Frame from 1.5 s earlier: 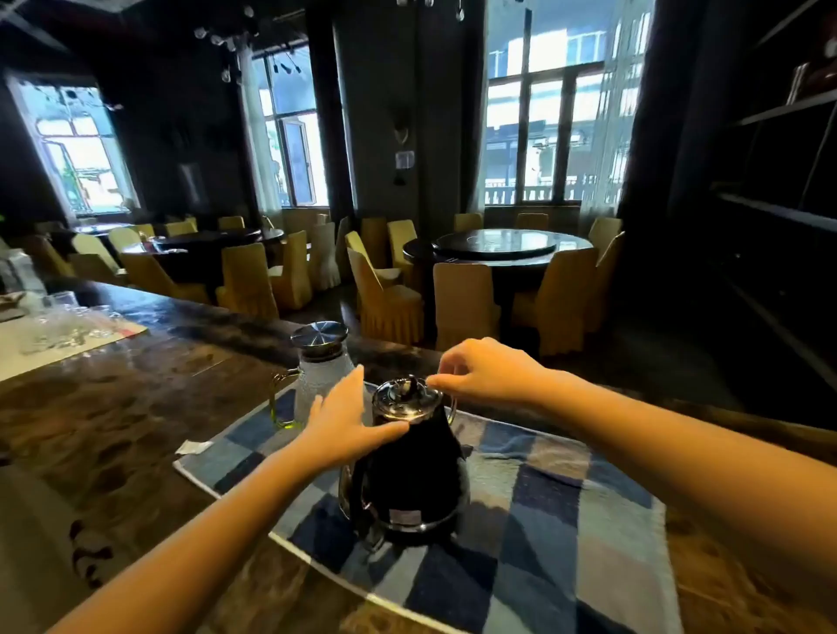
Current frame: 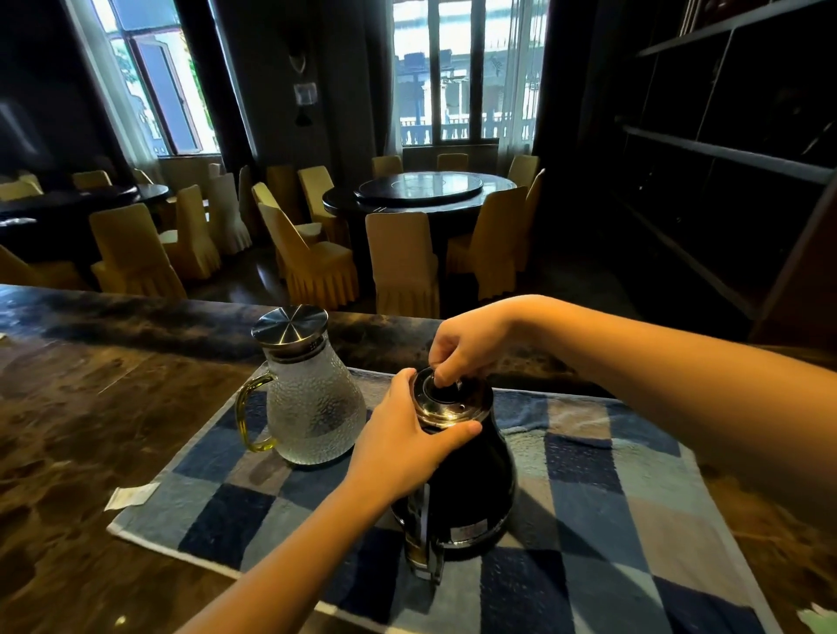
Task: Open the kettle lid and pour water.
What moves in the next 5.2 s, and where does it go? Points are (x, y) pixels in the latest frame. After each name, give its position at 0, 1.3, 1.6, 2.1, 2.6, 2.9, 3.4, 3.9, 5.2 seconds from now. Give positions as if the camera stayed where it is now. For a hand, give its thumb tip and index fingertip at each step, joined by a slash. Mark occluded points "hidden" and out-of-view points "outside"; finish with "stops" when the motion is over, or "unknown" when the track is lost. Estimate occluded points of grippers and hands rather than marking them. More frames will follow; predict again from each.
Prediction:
metal kettle lid: (451, 395) (569, 337) (634, 401) (655, 436) stops
textured glass pitcher: (309, 395) (309, 395) (309, 395) (309, 395) (309, 395) (309, 395) (309, 395) (309, 395) (308, 417)
left hand: (478, 423)/(437, 370) (560, 418)/(504, 365) (557, 419)/(502, 366) (553, 423)/(507, 370) (557, 420)/(506, 370) (486, 372)/(448, 325) (250, 356)/(237, 306) (269, 389)/(281, 366) (302, 449)/(273, 400)
right hand: (430, 380)/(448, 390) (562, 325)/(585, 325) (626, 392)/(640, 393) (638, 431)/(662, 426) (595, 381)/(605, 375) (512, 308)/(511, 263) (315, 346)/(332, 291) (245, 408)/(253, 423) (332, 376)/(343, 414)

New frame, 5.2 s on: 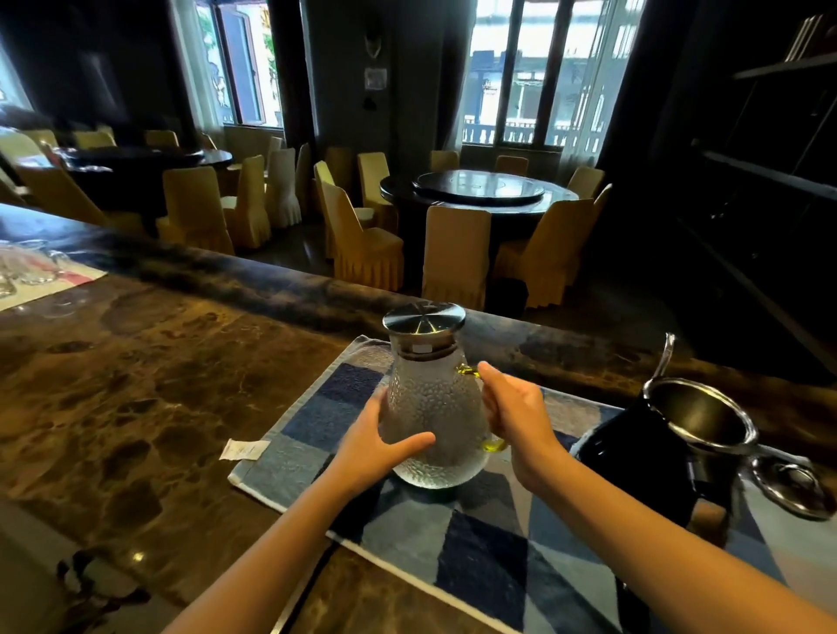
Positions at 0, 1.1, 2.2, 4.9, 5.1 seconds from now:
textured glass pitcher: (434, 403) outside outside outside outside
left hand: (445, 436)/(395, 379) outside/(835, 323) outside outside/(818, 409) outside
right hand: (479, 366)/(497, 407) outside (813, 292)/(822, 288) (809, 297)/outside outside

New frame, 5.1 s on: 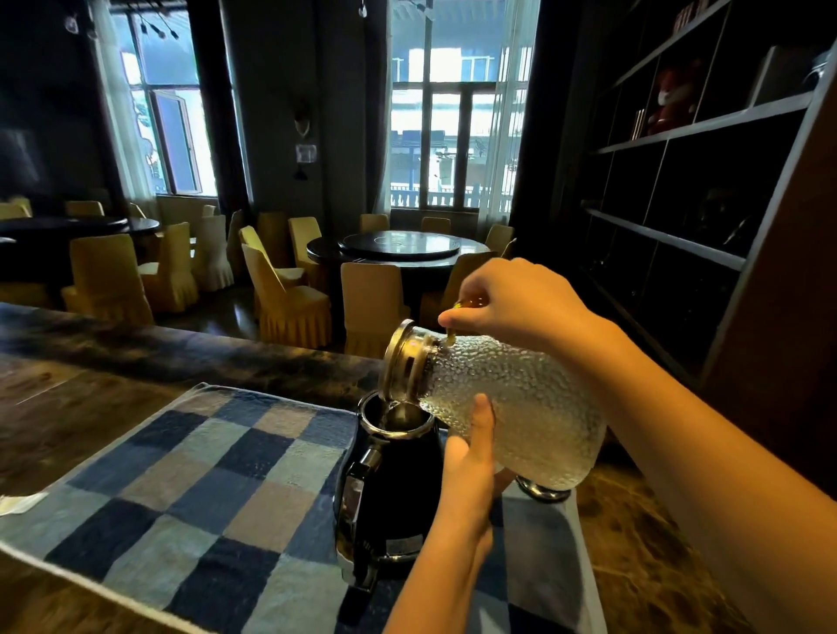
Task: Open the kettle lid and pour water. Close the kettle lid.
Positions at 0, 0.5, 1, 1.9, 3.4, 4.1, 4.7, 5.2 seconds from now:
metal kettle lid: (544, 490) (544, 490) (544, 490) (544, 490) (544, 490) (544, 490) (506, 417) (392, 405)
textured glass pitcher: (501, 403) (523, 418) (367, 317) (201, 377) (202, 411) stops
left hand: (497, 394)/(496, 405) (512, 413)/(486, 398) (327, 327)/(361, 300) (194, 356)/(235, 352) (237, 380)/(229, 303) (427, 445)/(384, 359) (417, 446)/(368, 380) (419, 441)/(366, 378)
right hand: (428, 312)/(459, 311) (514, 302)/(527, 342) (395, 206)/(378, 248) (176, 344)/(161, 349) (276, 378)/(299, 322) (493, 441)/(507, 410) (512, 404)/(513, 413) (385, 384)/(394, 382)

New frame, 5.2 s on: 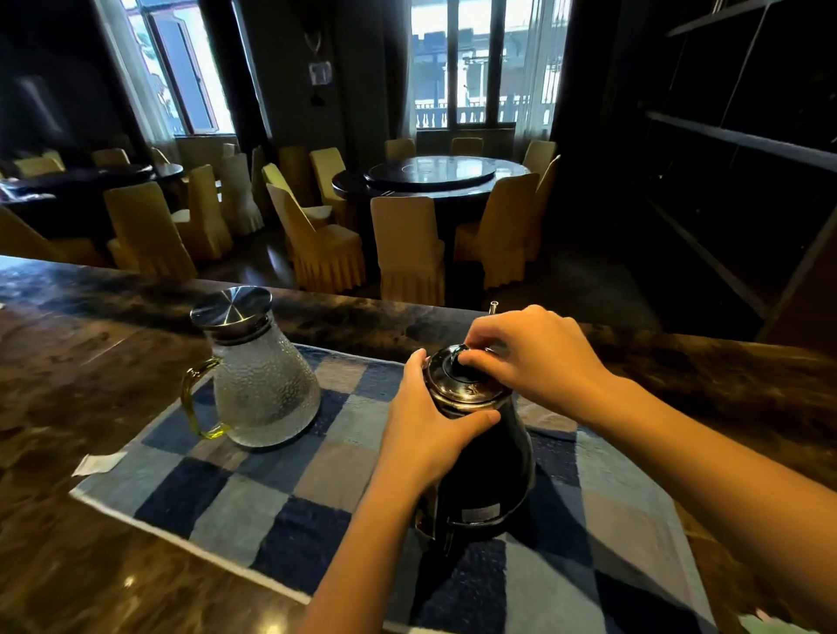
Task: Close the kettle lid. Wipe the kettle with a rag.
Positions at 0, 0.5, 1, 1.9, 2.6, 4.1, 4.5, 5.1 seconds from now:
metal kettle lid: (464, 375) (464, 379) (466, 378) (466, 377) (460, 382) (480, 369) stops
green and pink rag: (778, 626) (778, 626) (778, 626) (778, 626) (778, 626) (778, 626) outside (819, 480)
left hand: (495, 412)/(427, 340) (495, 411)/(449, 350) (503, 412)/(449, 348) (496, 408)/(446, 346) (491, 409)/(449, 356) (518, 393)/(481, 340) (503, 393)/(492, 343) (508, 391)/(476, 335)
right hand: (453, 350)/(461, 345) (449, 387)/(429, 346) (453, 376)/(435, 349) (442, 341)/(436, 318) (451, 367)/(454, 364) (658, 447)/(640, 430) outside (819, 436)/(813, 397)

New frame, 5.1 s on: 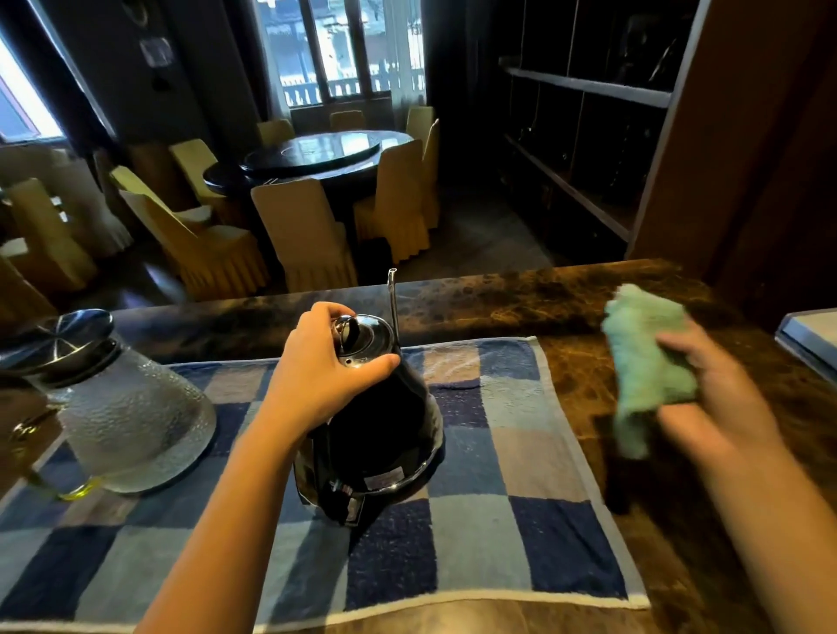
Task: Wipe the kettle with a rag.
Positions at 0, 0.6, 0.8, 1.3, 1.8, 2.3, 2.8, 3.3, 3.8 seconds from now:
green and pink rag: (646, 363) (407, 326) (433, 388) (423, 390) (427, 394) (424, 405) (425, 388) (425, 368) (417, 362)
left hand: (395, 356)/(355, 308) (379, 320)/(353, 306) (373, 319)/(356, 307) (357, 308)/(356, 304) (353, 313)/(356, 303) (350, 314)/(355, 302) (354, 314)/(357, 302) (382, 340)/(360, 305) (379, 335)/(356, 303)
right hand: (648, 327)/(644, 295) (396, 333)/(375, 328) (423, 389)/(417, 371) (428, 390)/(422, 368) (420, 401)/(429, 368) (421, 395)/(431, 362) (418, 366)/(397, 353) (402, 334)/(375, 352) (394, 316)/(361, 336)

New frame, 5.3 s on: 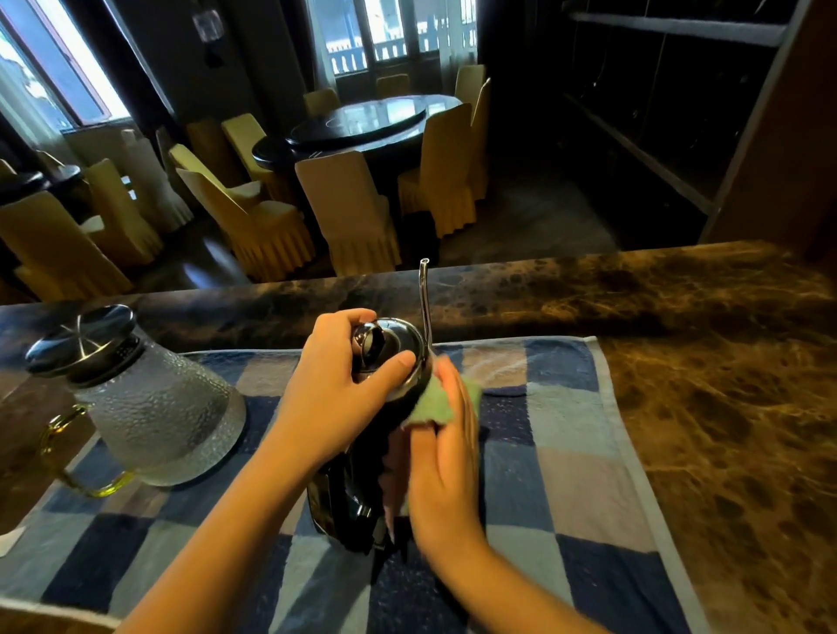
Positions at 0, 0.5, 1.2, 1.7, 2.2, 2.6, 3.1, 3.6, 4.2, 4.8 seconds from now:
green and pink rag: (425, 431) (420, 444) (417, 417) (403, 436) (411, 437) (448, 441) (456, 443) (448, 431) (410, 423) (402, 442)
left hand: (415, 352)/(376, 307) (399, 336)/(379, 306) (393, 323)/(371, 301) (412, 358)/(370, 301) (415, 352)/(370, 297) (414, 354)/(370, 298) (409, 356)/(366, 296) (408, 352)/(365, 298) (356, 319)/(376, 319) (371, 304)/(377, 330)
right hand: (419, 415)/(428, 354) (429, 410)/(434, 358) (424, 337)/(391, 342) (411, 393)/(424, 332) (421, 373)/(415, 325) (458, 399)/(449, 363) (443, 370)/(418, 359) (436, 351)/(408, 356) (413, 329)/(374, 319) (418, 365)/(393, 327)

